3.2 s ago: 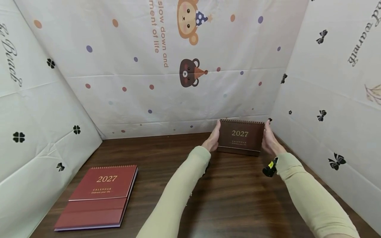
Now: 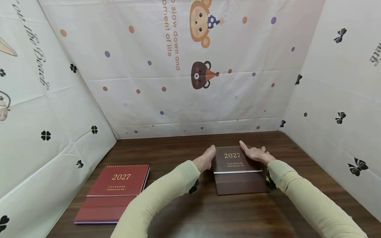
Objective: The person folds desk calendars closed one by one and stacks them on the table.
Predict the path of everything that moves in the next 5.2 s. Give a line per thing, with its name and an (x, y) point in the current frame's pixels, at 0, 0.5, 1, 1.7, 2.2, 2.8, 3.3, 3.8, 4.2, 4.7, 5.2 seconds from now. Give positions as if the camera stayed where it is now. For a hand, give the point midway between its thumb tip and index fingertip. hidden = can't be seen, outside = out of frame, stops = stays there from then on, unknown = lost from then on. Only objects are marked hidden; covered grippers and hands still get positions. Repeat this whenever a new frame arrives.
left hand: (212, 149) (212, 151) (215, 153) (230, 159) unknown
right hand: (244, 145) (247, 150) (248, 152) (241, 160) (240, 162) (240, 162) (240, 162) (239, 162) (240, 162) (240, 162) (257, 163)

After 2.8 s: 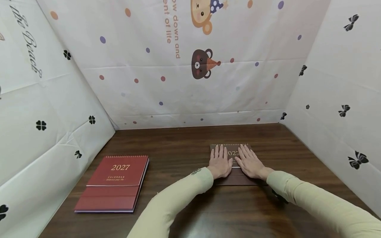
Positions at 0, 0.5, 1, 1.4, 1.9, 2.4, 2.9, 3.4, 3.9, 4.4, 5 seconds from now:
brown 2027 desk calendar: (235, 165) (235, 165) (235, 165) (235, 165) (235, 165) (237, 164) (236, 163) (225, 159) (197, 154) (170, 156) (144, 160)
right hand: (240, 155) (240, 155) (239, 155) (240, 155) (239, 155) (257, 156) (257, 157) (245, 152) (220, 144) (194, 144) (170, 152)

